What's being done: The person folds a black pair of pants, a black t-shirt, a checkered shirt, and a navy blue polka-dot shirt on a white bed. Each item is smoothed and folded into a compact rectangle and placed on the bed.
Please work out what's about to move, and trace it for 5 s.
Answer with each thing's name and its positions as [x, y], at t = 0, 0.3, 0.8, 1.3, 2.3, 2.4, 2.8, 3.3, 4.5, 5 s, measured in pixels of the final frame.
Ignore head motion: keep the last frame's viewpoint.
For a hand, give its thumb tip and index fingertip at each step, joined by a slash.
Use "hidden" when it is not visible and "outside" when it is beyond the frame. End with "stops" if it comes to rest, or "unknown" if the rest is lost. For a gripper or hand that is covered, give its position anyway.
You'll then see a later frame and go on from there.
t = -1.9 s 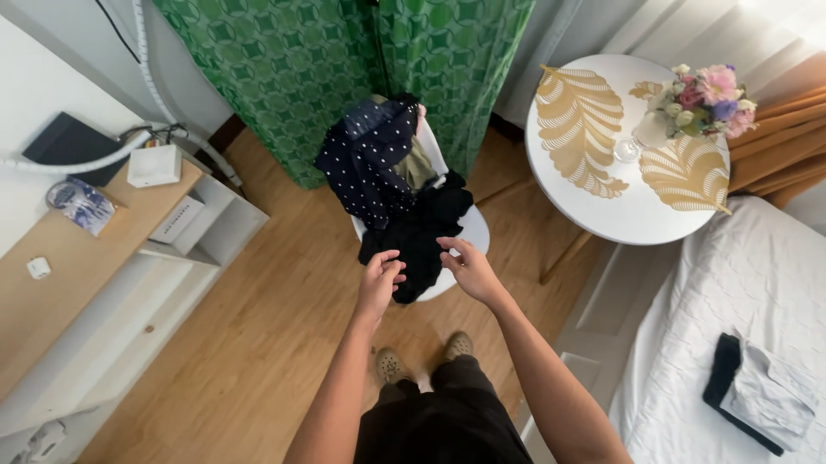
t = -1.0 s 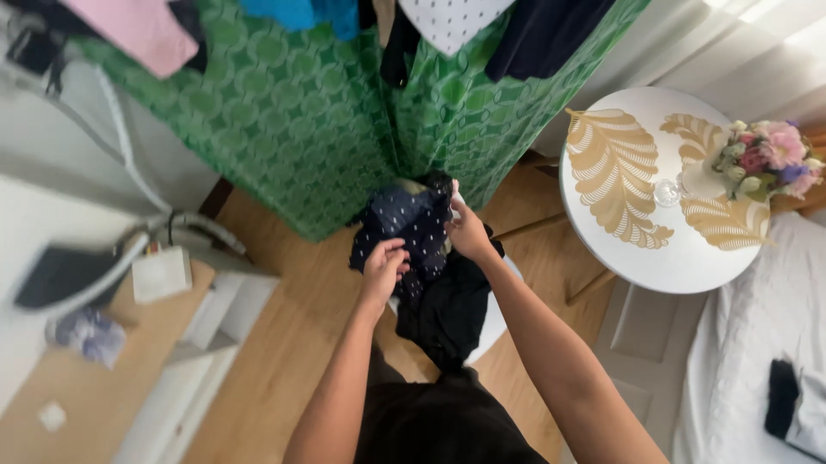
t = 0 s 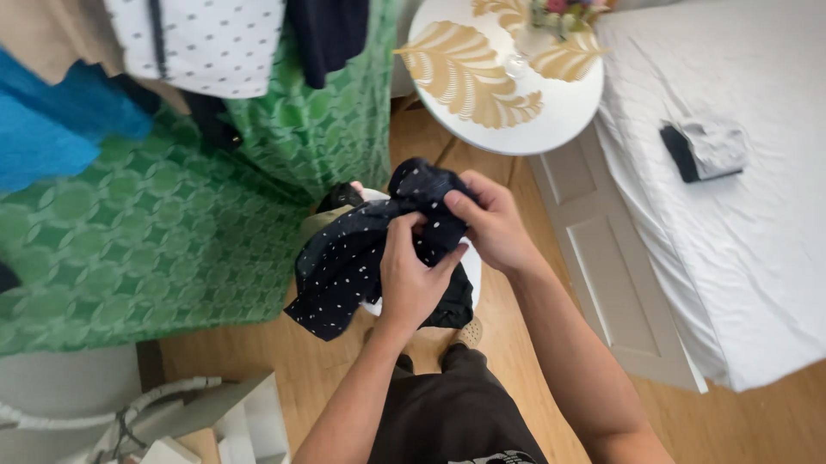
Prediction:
navy polka-dot shirt: [368, 245] [462, 243] [583, 285] [705, 351] outside outside outside outside outside outside
left hand: [464, 250]/[427, 219] [516, 236]/[520, 226] [736, 257]/[746, 252] outside outside outside outside outside outside outside
right hand: [451, 201]/[448, 202] [589, 209]/[575, 186] [674, 348]/[703, 298] outside outside outside outside outside outside outside

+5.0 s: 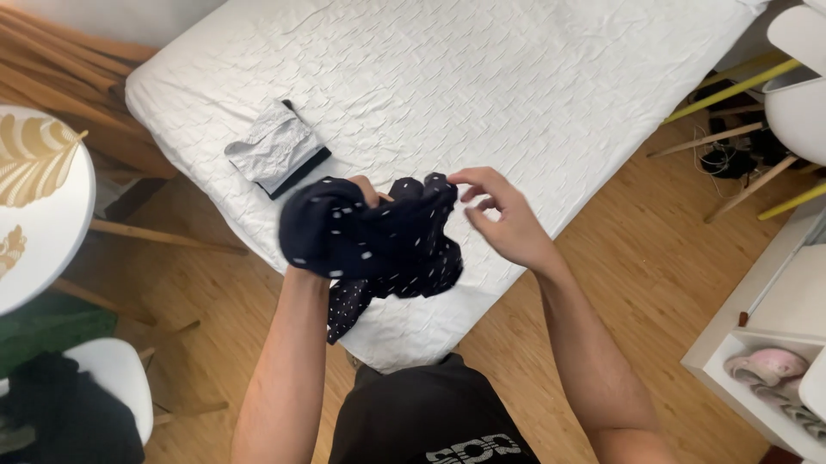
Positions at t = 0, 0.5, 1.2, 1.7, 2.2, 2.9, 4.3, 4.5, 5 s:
navy polka-dot shirt: [381, 242] [353, 205] [389, 198] [398, 170] [400, 207] [372, 225] [339, 238] [338, 243] [374, 231]
left hand: [340, 195]/[373, 210] [261, 119]/[281, 117] [339, 155]/[330, 135] [417, 197]/[386, 173] [350, 161]/[364, 187] [344, 184]/[353, 190] [270, 132]/[286, 147] [247, 126]/[261, 148] [288, 208]/[280, 188]
right hand: [472, 207]/[448, 181] [478, 173]/[477, 179] [459, 159]/[442, 125] [452, 138]/[450, 92] [520, 119]/[511, 109] [471, 165]/[464, 131] [400, 303]/[384, 291] [420, 287]/[411, 281] [534, 170]/[546, 152]

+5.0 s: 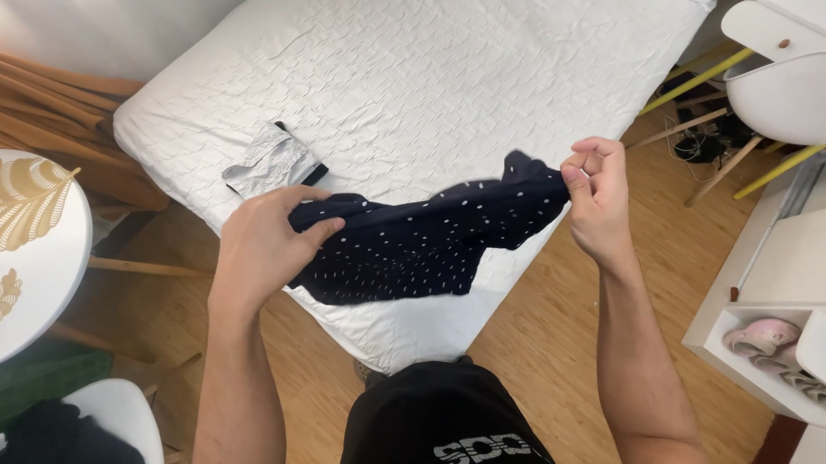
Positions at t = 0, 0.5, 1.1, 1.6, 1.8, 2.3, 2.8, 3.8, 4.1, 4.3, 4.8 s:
navy polka-dot shirt: [419, 238] [407, 221] [417, 233] [389, 319] [380, 314] [392, 241] [401, 220] [417, 214] [418, 207] [418, 205] [397, 220]
left hand: [338, 224]/[326, 206] [301, 200]/[306, 198] [302, 233]/[315, 227] [260, 347]/[271, 347] [255, 303]/[271, 297] [325, 161]/[324, 159] [346, 150]/[345, 144] [397, 160]/[387, 141] [391, 142]/[389, 140] [393, 138]/[391, 129] [338, 182]/[332, 177]
right hand: [566, 166]/[575, 148] [530, 203]/[518, 187] [583, 166]/[569, 151] [585, 301]/[558, 302] [592, 268]/[559, 260] [472, 153]/[469, 153] [468, 143]/[463, 139] [442, 155]/[452, 147] [449, 140]/[444, 137] [455, 140]/[448, 129] [425, 161]/[425, 142]

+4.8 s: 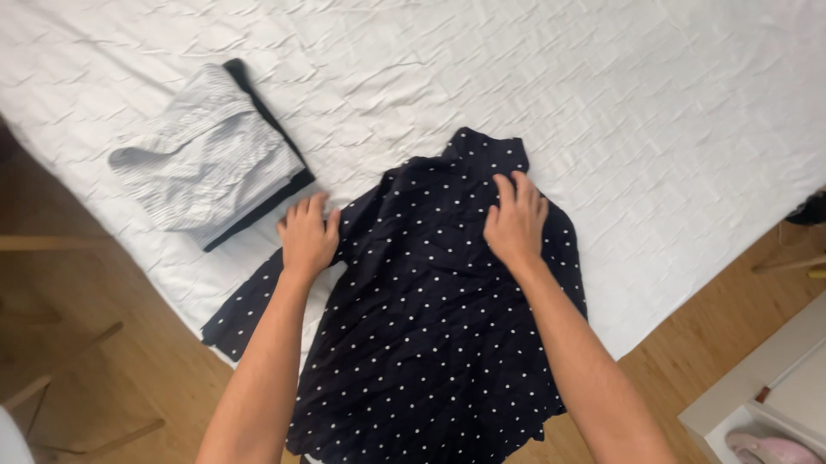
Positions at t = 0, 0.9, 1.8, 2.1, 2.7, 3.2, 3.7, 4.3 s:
navy polka-dot shirt: [426, 309] [417, 290] [468, 308] [485, 316] stops
left hand: [336, 212]/[327, 197] [269, 251]/[256, 230] [408, 323]/[399, 302] [389, 275]/[362, 248] [374, 280]/[379, 245] [409, 269]/[418, 235] [406, 260]/[396, 235] [392, 329]/[398, 306]
right hand: [493, 212]/[501, 179] [354, 221]/[356, 176] [415, 281]/[411, 251] [465, 282]/[478, 245] [495, 333]/[492, 305] [485, 356]/[488, 334] [374, 405]/[360, 379] [408, 344]/[402, 322]

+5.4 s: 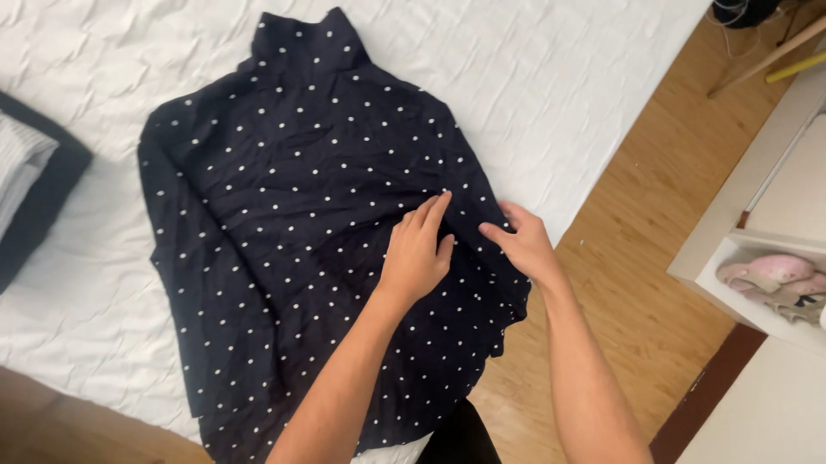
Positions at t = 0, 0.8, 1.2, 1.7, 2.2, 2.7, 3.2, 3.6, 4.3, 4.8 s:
navy polka-dot shirt: [329, 238] [331, 199] [327, 205] [334, 216] [313, 223] [310, 225] [311, 230] [317, 238] stops
left hand: [449, 238]/[446, 195] [440, 132]/[445, 105] [439, 122]/[436, 102] [439, 143]/[428, 121] [448, 159]/[405, 102] [405, 150]/[394, 115] [375, 226]/[361, 206] [338, 224]/[319, 223] [292, 227]/[249, 189] [273, 211]/[255, 204]
right hand: [490, 219]/[500, 196] [547, 215]/[534, 191] [591, 238]/[612, 226] [570, 250]/[588, 258] [375, 336]/[349, 302] [434, 247]/[430, 214] [408, 133]/[413, 86] [424, 146]/[426, 107] [411, 143]/[450, 99] [409, 154]/[427, 106]

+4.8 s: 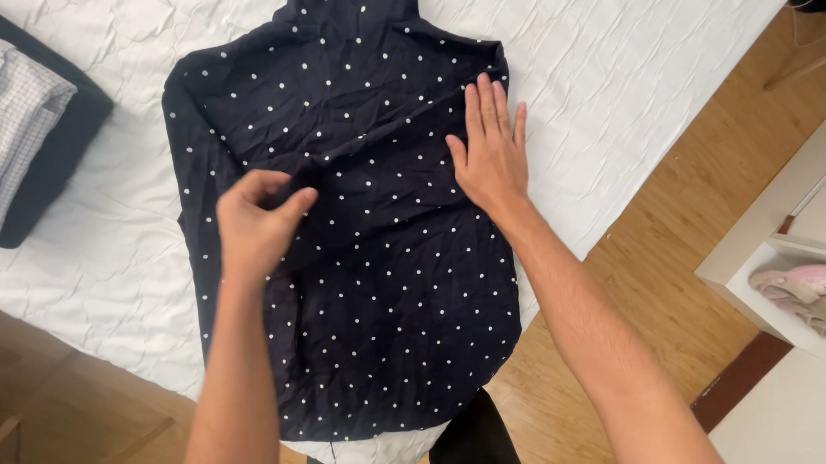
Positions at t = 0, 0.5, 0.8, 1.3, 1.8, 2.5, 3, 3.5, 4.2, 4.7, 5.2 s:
navy polka-dot shirt: [355, 219] [346, 220] [338, 221] [338, 226] [340, 220] [346, 220] [347, 221] [356, 223] [352, 225] [346, 228] [337, 235]
left hand: [309, 193]/[291, 184] [494, 301]/[505, 278] [508, 333]/[508, 310] [486, 240]/[491, 193] [512, 196]/[481, 182] [503, 195]/[473, 169] [500, 213]/[497, 157] [543, 242]/[503, 181] [546, 264]/[500, 252] [493, 219]/[478, 158] [447, 203]/[485, 161]
right hand: [451, 137]/[473, 87] [476, 261]/[481, 199] [501, 284]/[496, 254] [507, 311]/[527, 289] [494, 360]/[498, 354] [471, 382]/[485, 344] [515, 368]/[513, 354] [511, 357]/[523, 338] [519, 336]/[525, 325] [484, 355]/[490, 329] [451, 372]/[451, 334]

